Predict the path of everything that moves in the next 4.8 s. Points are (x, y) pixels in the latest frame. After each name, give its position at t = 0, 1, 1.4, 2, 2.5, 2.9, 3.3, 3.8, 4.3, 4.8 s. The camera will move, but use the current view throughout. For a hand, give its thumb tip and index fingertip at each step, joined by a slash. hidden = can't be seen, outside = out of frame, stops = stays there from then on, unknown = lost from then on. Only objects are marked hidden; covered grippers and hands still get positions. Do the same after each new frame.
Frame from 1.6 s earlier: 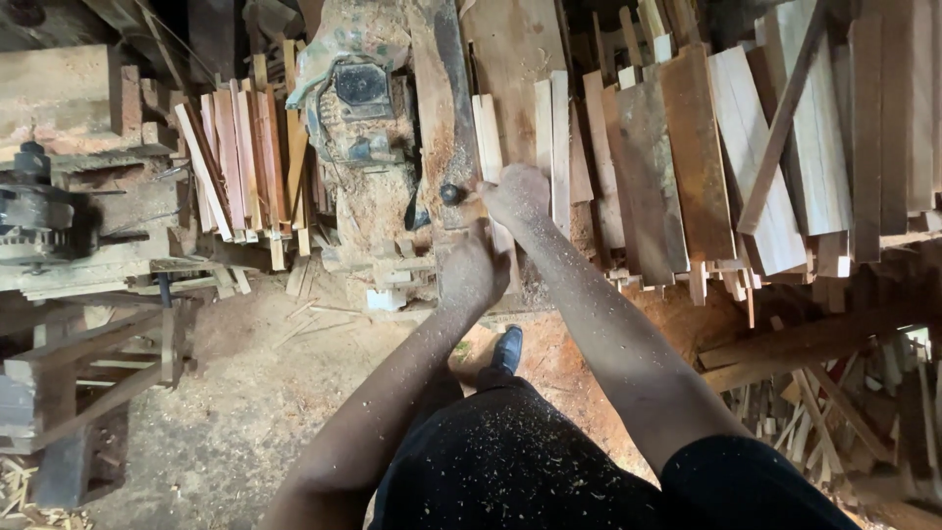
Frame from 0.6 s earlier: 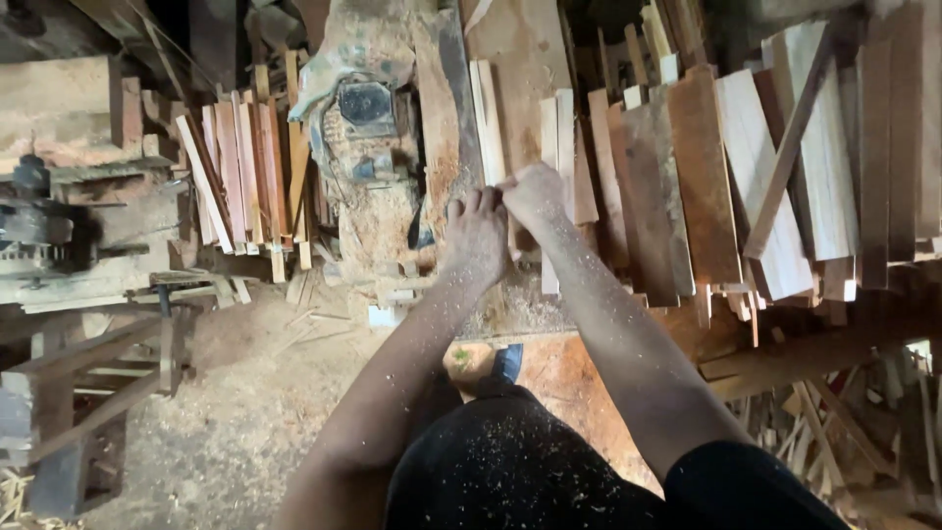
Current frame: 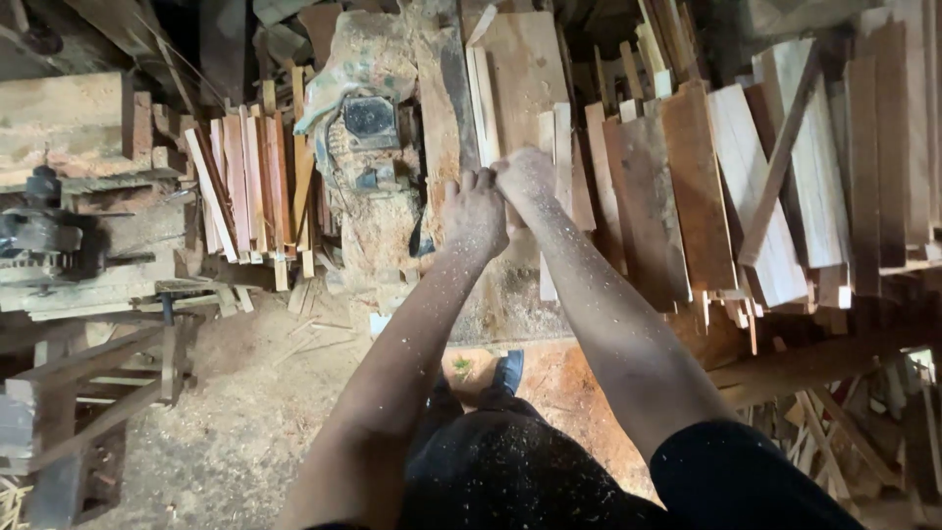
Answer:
pale wooden strip: (486, 125) (519, 180) (504, 255) (501, 241) (496, 218) (494, 190) (492, 160) (502, 255) (541, 200) (549, 178)
left hand: (502, 237)/(495, 208) (510, 287)/(498, 265) (507, 321)/(501, 314) (506, 306)/(497, 287) (522, 333)/(506, 271) (512, 304)/(501, 256) (517, 278)/(501, 232) (522, 330)/(502, 303) (559, 274)/(537, 235) (564, 247)/(546, 222)
right hand: (496, 176)/(501, 183) (507, 210)/(516, 207) (478, 251)/(496, 254) (482, 231)/(503, 231) (482, 212)/(498, 212) (493, 209)/(502, 212) (488, 189)/(495, 184) (497, 297)/(512, 294) (570, 231)/(580, 221) (582, 216)/(592, 203)

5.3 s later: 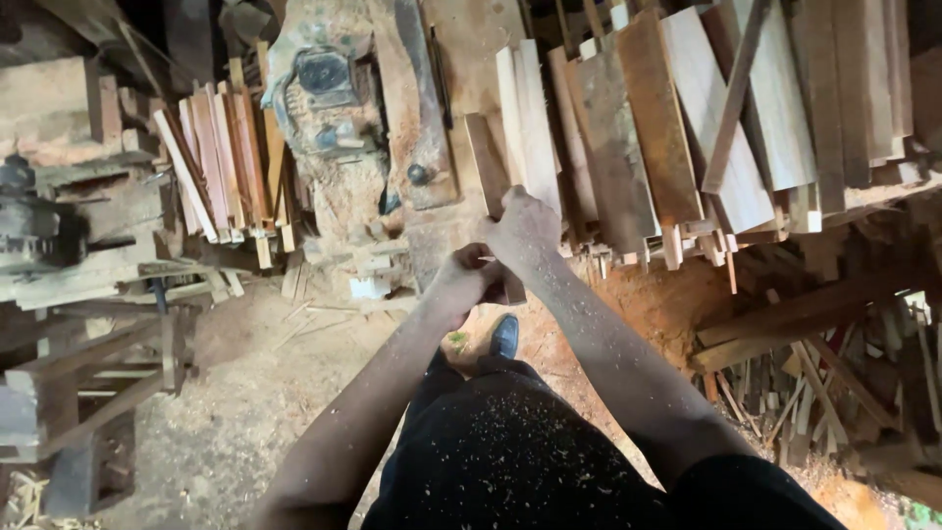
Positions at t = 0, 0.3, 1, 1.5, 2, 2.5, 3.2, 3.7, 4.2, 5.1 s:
brown-faced wooden strip: (493, 199) (478, 214) (469, 201) (467, 193) (462, 179) (459, 156) (456, 123) (448, 112) (476, 214) (468, 208)
left hand: (507, 261)/(508, 260) (491, 274)/(476, 266) (494, 308)/(478, 281) (487, 296)/(475, 273) (483, 277)/(474, 256) (480, 253)/(464, 197) (484, 225)/(458, 168) (479, 214)/(466, 183) (482, 243)/(483, 271) (505, 316)/(468, 242)
right hand: (481, 213)/(503, 211) (464, 213)/(480, 210) (461, 199)/(474, 192) (460, 195)/(471, 187) (462, 204)/(473, 198) (466, 198)/(471, 190) (468, 178)/(468, 177) (442, 185)/(461, 193) (490, 237)/(468, 206) (459, 196)/(466, 188)

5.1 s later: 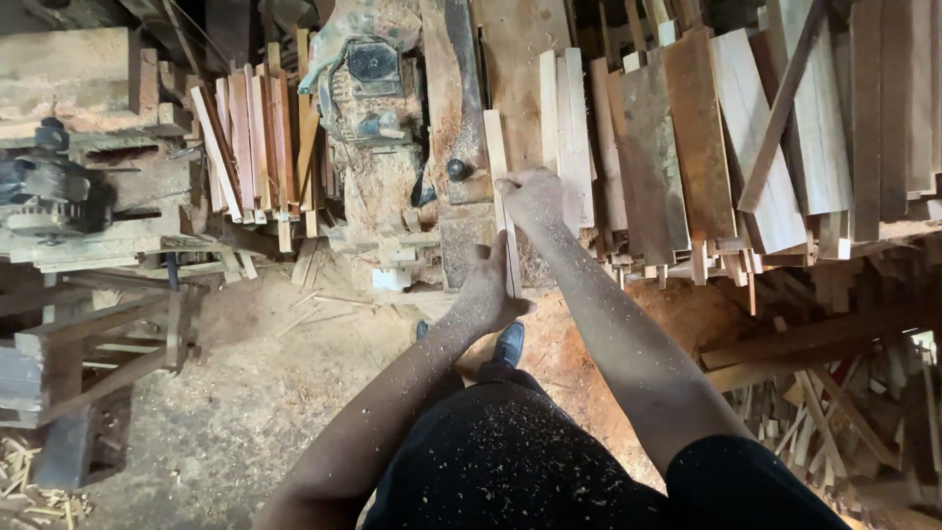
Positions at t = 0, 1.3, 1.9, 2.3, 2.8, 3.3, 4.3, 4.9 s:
pale wooden strip: (553, 135) (553, 135) (553, 135) (553, 135) (553, 135) (553, 135) (551, 178) (555, 185)
brown-faced wooden strip: (502, 200) (499, 160) (493, 126) (493, 110) (503, 190) (533, 188) (536, 188) (543, 199)
pair of pale wooden strips: (575, 138) (575, 138) (575, 138) (575, 138) (575, 138) (571, 142) (576, 184) (580, 190)
left hand: (533, 309)/(501, 234) (520, 273)/(500, 202) (524, 232)/(498, 170) (520, 205)/(494, 150) (506, 289)/(499, 268) (541, 247)/(534, 239) (574, 257)/(555, 250) (565, 259)/(545, 244)
right hand: (493, 188)/(500, 181) (494, 160)/(496, 157) (492, 163)/(498, 161) (490, 138)/(494, 139) (507, 233)/(509, 234) (565, 203)/(583, 191) (574, 264)/(578, 260) (575, 260)/(573, 250)

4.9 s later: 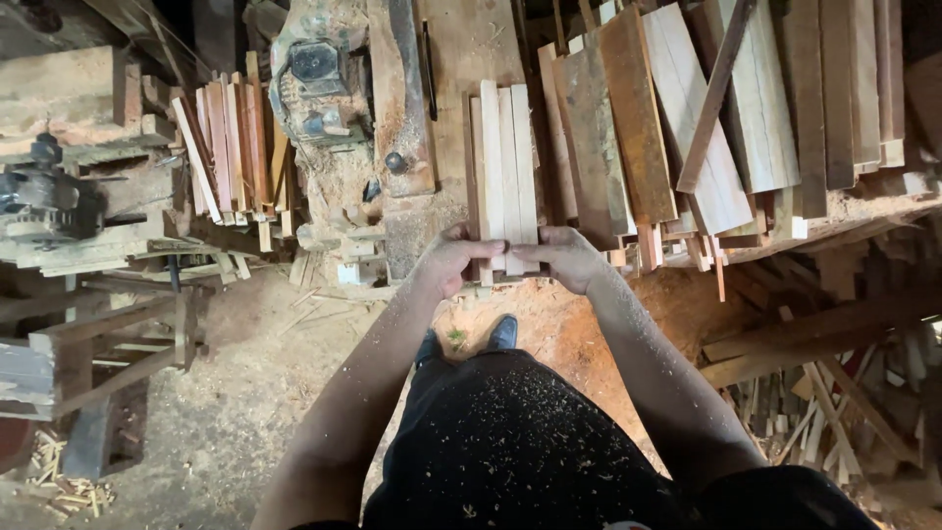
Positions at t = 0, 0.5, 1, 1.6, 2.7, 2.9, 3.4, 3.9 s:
pale wooden strip: (493, 174) (466, 141) (215, 141) (192, 145) hidden hidden hidden hidden
brown-faced wooden strip: (478, 188) (442, 157) (191, 159) (176, 157) hidden hidden hidden hidden
pair of pale wooden strips: (518, 178) (492, 138) (236, 133) (206, 140) hidden hidden hidden hidden
grey-white wooden board: (609, 141) (609, 141) (609, 141) (609, 141) (609, 141) (609, 141) (603, 115) (602, 130)
orange-brown wooden board: (637, 118) (637, 118) (637, 118) (637, 118) (637, 118) (637, 118) (638, 101) (645, 94)
left hand: (504, 248)/(488, 234) (481, 256)/(467, 229) (243, 232)/(238, 216) (207, 203)/(208, 196) (337, 176)/(352, 164) (465, 189)/(473, 171) (616, 176)/(605, 175) (616, 188)/(593, 180)
right hand: (509, 248)/(512, 239) (471, 261)/(477, 239) (256, 243)/(270, 224) (186, 201)/(208, 190) (350, 199)/(352, 164) (485, 177)/(483, 177) (615, 179)/(626, 163) (641, 160)/(654, 158)

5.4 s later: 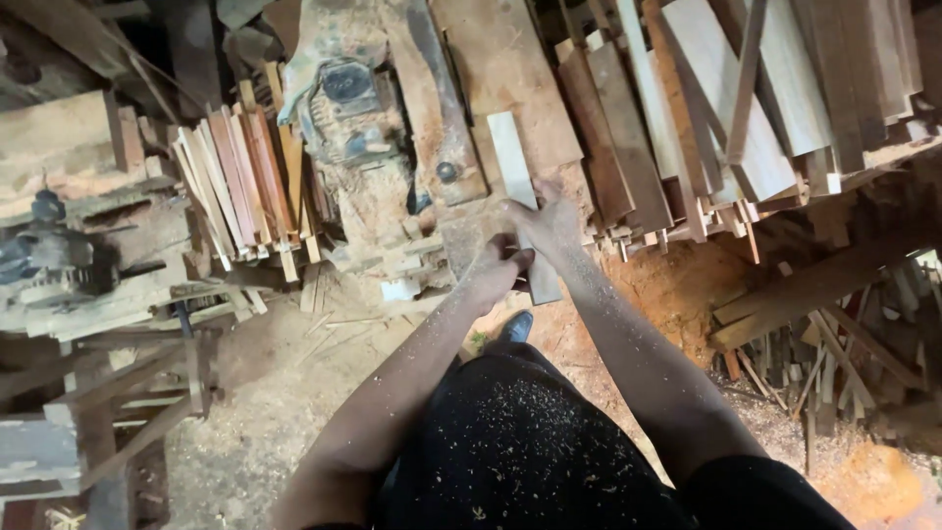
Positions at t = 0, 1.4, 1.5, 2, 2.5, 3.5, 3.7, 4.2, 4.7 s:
grey-white wooden board: (523, 203) (501, 190) (502, 187) (499, 175) (493, 150) (476, 93) (475, 87) (507, 202) (527, 118)
left hand: (535, 248)/(523, 241) (507, 238)/(499, 233) (505, 237)/(498, 233) (509, 228)/(499, 225) (516, 246)/(501, 195) (494, 197)/(487, 169) (489, 182)/(487, 162) (524, 258)/(507, 254) (520, 206)/(493, 166)
right hand: (500, 201)/(529, 181) (480, 188)/(510, 189) (480, 186)/(510, 187) (475, 171)/(504, 171) (468, 146)/(500, 146) (477, 131)/(498, 125) (474, 125)/(497, 117) (516, 243)/(531, 249) (521, 133)/(519, 142)

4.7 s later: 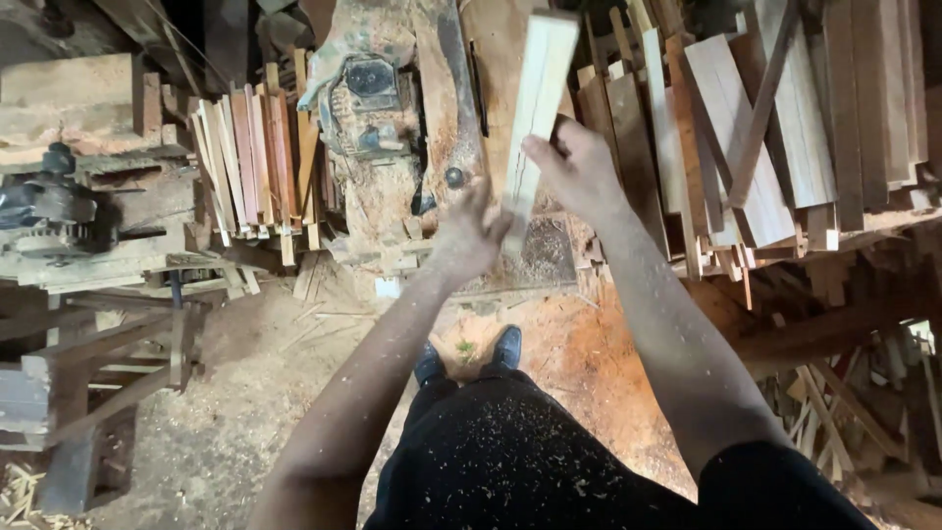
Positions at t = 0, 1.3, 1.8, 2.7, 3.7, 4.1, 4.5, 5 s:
grey-white wooden board: (534, 132) (503, 195) (501, 176) (492, 123) (549, 155) stops
left hand: (515, 217)/(494, 174) (522, 296)/(502, 232) (525, 277)/(498, 211) (498, 215)/(492, 158) (551, 220)/(546, 209) (462, 180)/(457, 173) (456, 188)/(454, 195) (449, 198)/(448, 187)
right hand: (524, 145)/(522, 154) (484, 186)/(511, 186) (478, 167)/(504, 164) (484, 150)/(497, 149) (545, 179)/(556, 173) (492, 187)/(479, 175) (484, 183)/(478, 176) (477, 183)/(479, 180)

